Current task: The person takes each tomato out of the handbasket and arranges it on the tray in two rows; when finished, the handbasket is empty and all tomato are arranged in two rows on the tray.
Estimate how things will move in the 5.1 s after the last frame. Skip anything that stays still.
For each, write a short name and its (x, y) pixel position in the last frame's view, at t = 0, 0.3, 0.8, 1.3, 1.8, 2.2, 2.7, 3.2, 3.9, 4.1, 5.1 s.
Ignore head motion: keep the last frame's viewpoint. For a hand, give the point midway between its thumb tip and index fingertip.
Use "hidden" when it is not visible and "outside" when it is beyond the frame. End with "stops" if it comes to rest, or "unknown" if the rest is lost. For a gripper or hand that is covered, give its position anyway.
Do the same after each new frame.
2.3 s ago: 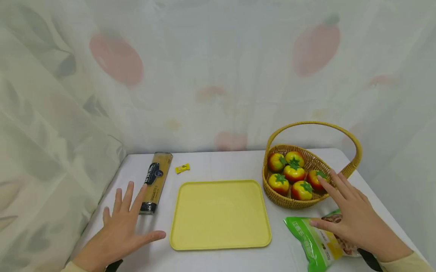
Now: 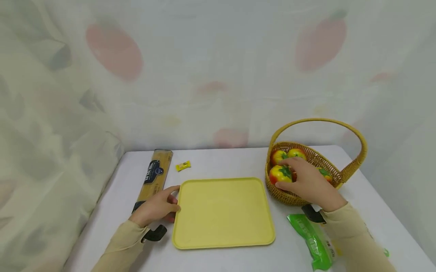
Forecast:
yellow-red tomato: (280, 175) (250, 179) (212, 186) (200, 193) stops
right hand: (273, 175) (241, 178) (200, 188) (189, 194) (186, 196) (185, 194) (188, 191) (232, 184) (311, 174) stops

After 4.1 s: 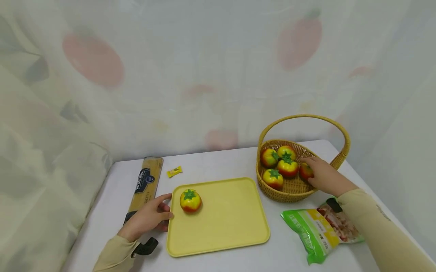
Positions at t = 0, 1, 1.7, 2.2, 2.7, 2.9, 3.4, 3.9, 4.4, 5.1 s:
yellow-red tomato: (307, 172) (307, 169) (278, 170) (238, 178) (221, 192) (218, 195) stops
right hand: (300, 170) (300, 169) (267, 169) (226, 180) (209, 194) (206, 196) (206, 197) (206, 198) (205, 197) (220, 186)

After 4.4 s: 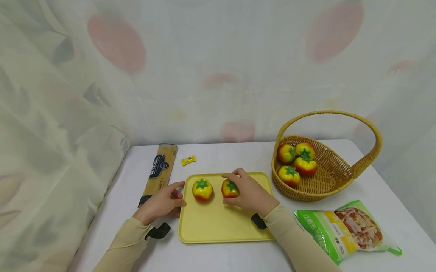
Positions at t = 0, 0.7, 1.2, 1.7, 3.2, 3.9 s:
yellow-red tomato: (305, 165) (305, 165) (305, 165) (305, 165) (307, 162) (275, 173)
right hand: (217, 189) (233, 179) (298, 164) (305, 162) (305, 160) (272, 173)

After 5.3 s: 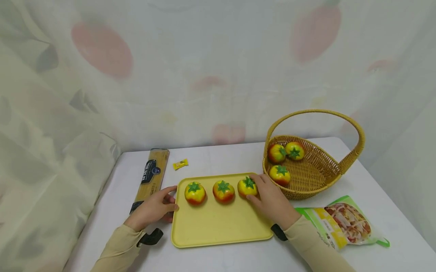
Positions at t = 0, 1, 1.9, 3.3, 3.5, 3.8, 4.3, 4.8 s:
yellow-red tomato: (279, 175) (279, 175) (280, 174) (281, 174) (282, 172) (284, 168) (270, 172) (225, 196)
right hand: (244, 187) (262, 174) (274, 172) (276, 172) (277, 171) (280, 168) (265, 173) (217, 199)

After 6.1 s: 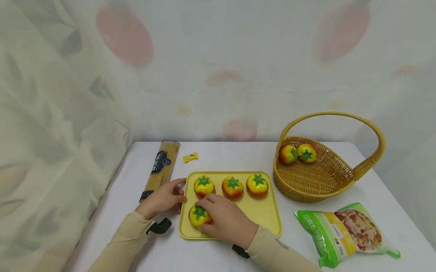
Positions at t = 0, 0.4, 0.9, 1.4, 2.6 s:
right hand: (192, 218) (192, 218) (193, 218) (196, 214) (304, 156)

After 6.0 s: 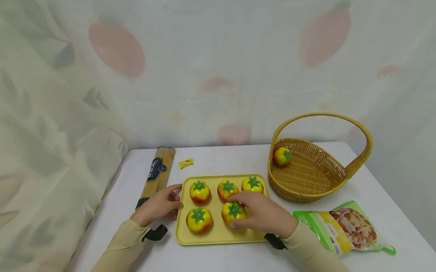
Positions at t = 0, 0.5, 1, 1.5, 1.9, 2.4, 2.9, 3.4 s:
right hand: (225, 214) (223, 217) (222, 218) (221, 219) (222, 217) (226, 211) (233, 201) (264, 176)

